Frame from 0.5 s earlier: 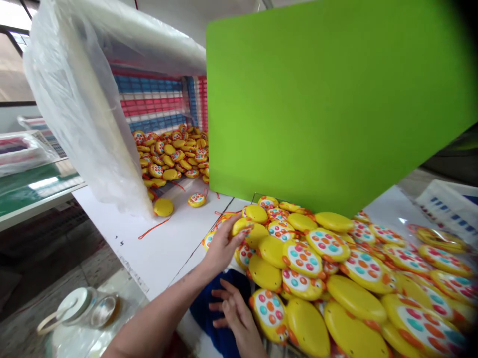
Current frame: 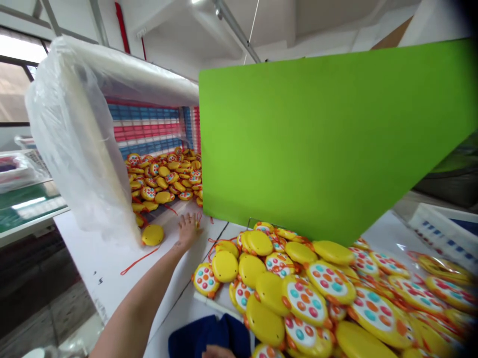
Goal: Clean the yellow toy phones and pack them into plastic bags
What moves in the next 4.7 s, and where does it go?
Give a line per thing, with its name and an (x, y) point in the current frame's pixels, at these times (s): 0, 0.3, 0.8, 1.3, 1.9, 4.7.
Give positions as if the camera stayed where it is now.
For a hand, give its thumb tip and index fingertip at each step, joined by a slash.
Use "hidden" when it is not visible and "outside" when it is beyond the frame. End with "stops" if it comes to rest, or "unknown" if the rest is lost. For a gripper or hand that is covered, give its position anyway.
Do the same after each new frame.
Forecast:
yellow toy phone: (193, 225) (191, 231) (198, 312) (213, 356) (213, 357) (273, 260)
yellow toy phone: (152, 235) (152, 235) (152, 235) (152, 235) (152, 235) (168, 258)
left hand: (207, 225)/(199, 215) (197, 232)/(194, 227) (193, 343)/(196, 290) (199, 337)/(208, 316) outside/(211, 313) (164, 248)/(170, 246)

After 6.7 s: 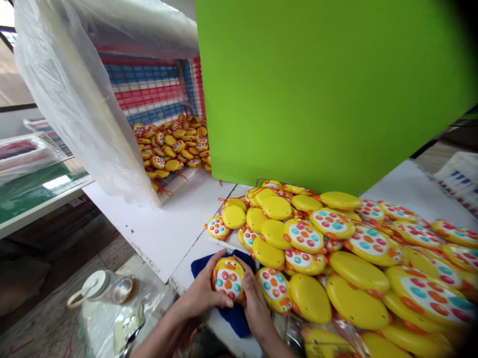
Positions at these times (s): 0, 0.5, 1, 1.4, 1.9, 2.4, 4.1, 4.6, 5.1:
yellow toy phone: (228, 279) (228, 279) (232, 285) (232, 282) (229, 283) (230, 284) (232, 229) stops
yellow toy phone in clear bag: (329, 343) (329, 343) (329, 343) (329, 343) (329, 343) (329, 343) (313, 353) (318, 356) (317, 357)
left hand: (236, 301)/(225, 250) (227, 268)/(228, 257) (230, 307)/(223, 260) (231, 309)/(221, 262) (225, 299)/(220, 264) (234, 318)/(218, 261) unknown
right hand: (246, 273)/(237, 259) (236, 277)/(236, 256) (240, 282)/(238, 262) (243, 280)/(237, 261) (231, 285)/(233, 260) (235, 282)/(235, 259) outside/(335, 337) outside/(337, 334) outside/(360, 340)

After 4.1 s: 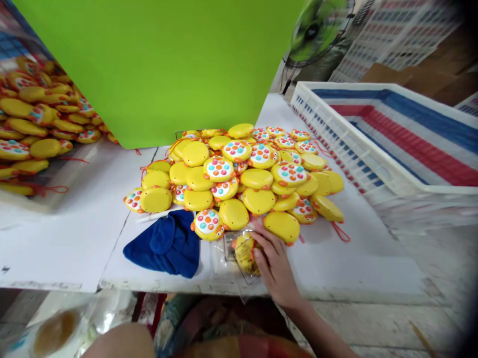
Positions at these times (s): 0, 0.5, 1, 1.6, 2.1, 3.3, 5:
yellow toy phone: (208, 224) (208, 224) (208, 224) (208, 224) (208, 224) (199, 225) (185, 221)
yellow toy phone: (234, 214) (234, 214) (234, 214) (234, 214) (234, 214) (232, 215) (286, 216)
yellow toy phone in clear bag: (246, 254) (249, 253) (248, 255) (238, 262) (240, 269) hidden hidden
right hand: (259, 252)/(252, 235) (260, 250)/(252, 233) (264, 249)/(263, 227) (270, 246)/(259, 232) (266, 238)/(255, 245) (242, 231)/(237, 210) (288, 228)/(285, 225)

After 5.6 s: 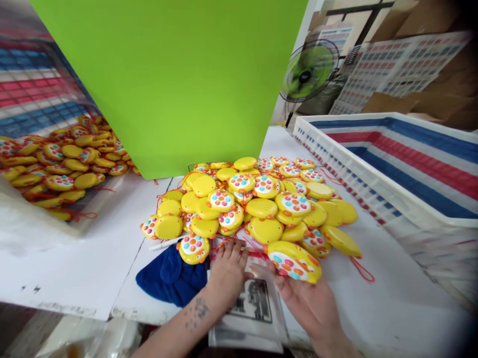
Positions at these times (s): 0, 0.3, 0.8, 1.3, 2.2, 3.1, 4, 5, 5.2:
yellow toy phone: (294, 263) (284, 268) (272, 255) (276, 279) (248, 289) (247, 324) (248, 333) (252, 323) (252, 321)
clear plastic bag: (249, 301) (251, 303) (250, 309) (250, 318) (251, 314) (245, 320) (246, 329) (249, 317) (250, 316)
left hand: (250, 275)/(247, 249) (245, 288)/(242, 269) (238, 291)/(242, 275) (243, 284)/(244, 282) (240, 280)/(246, 281) (218, 276)/(218, 287) (235, 286)/(242, 292) (239, 283)/(236, 288) (236, 281)/(234, 286)
right hand: (310, 257)/(293, 251) (299, 266)/(290, 246) (276, 256)/(283, 235) (274, 275)/(267, 255) (246, 259)/(237, 254) (240, 272)/(245, 281) (232, 277)/(220, 268) (286, 280)/(280, 280) (287, 291)/(284, 294)

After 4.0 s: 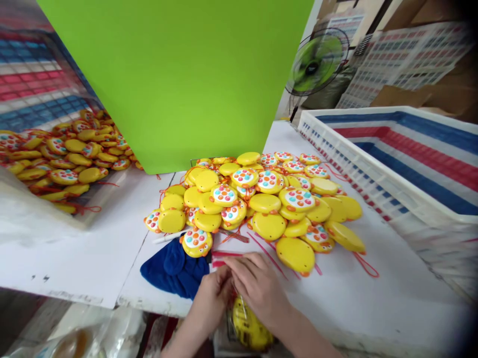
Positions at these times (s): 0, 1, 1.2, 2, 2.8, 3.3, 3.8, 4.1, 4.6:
yellow toy phone: (251, 322) (254, 313) (254, 311) (256, 305) (254, 303) (254, 303) (449, 140) hidden hidden
clear plastic bag: (249, 318) (251, 307) (252, 306) (253, 300) (253, 309) (253, 304) (445, 140) hidden hidden
pink adhesive backing strip: (266, 256) (265, 249) (269, 256) (357, 256) (384, 292) stops
left hand: (238, 278)/(244, 284) (242, 275)/(239, 280) (239, 273)/(237, 279) (239, 272)/(237, 277) (229, 280)/(231, 282) (231, 267)/(229, 262) (241, 273)/(243, 263) (242, 271)/(240, 269) (244, 275)/(245, 275)
right hand: (235, 270)/(223, 260) (288, 273)/(282, 273) (289, 284)/(286, 286) (361, 267)/(357, 265) (280, 276)/(276, 280) (272, 269)/(270, 281) (312, 253)/(314, 236) (292, 262)/(292, 244) (316, 255)/(310, 251)

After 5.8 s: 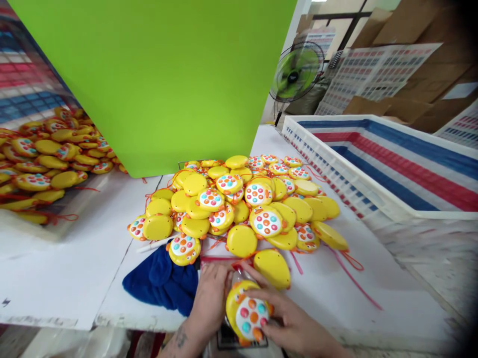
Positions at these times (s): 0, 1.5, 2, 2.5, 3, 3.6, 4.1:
yellow toy phone: (248, 311) (241, 290) (245, 320) (244, 319) (243, 318) (248, 323) (253, 312)
clear plastic bag: (240, 323) (247, 318) (243, 315) (242, 313) (240, 313) (246, 326) (248, 305)
left hand: (231, 277)/(236, 275) (236, 281)/(234, 276) (229, 284)/(232, 288) (223, 276)/(217, 257) (217, 274)/(215, 264) (239, 283)/(248, 271) (230, 272)/(234, 270)
right hand: (262, 325)/(246, 294) (256, 267)/(252, 255) (254, 268)/(247, 257) (268, 272)/(262, 265) (268, 272)/(262, 265) (238, 271)/(227, 259) (338, 268)/(333, 261)

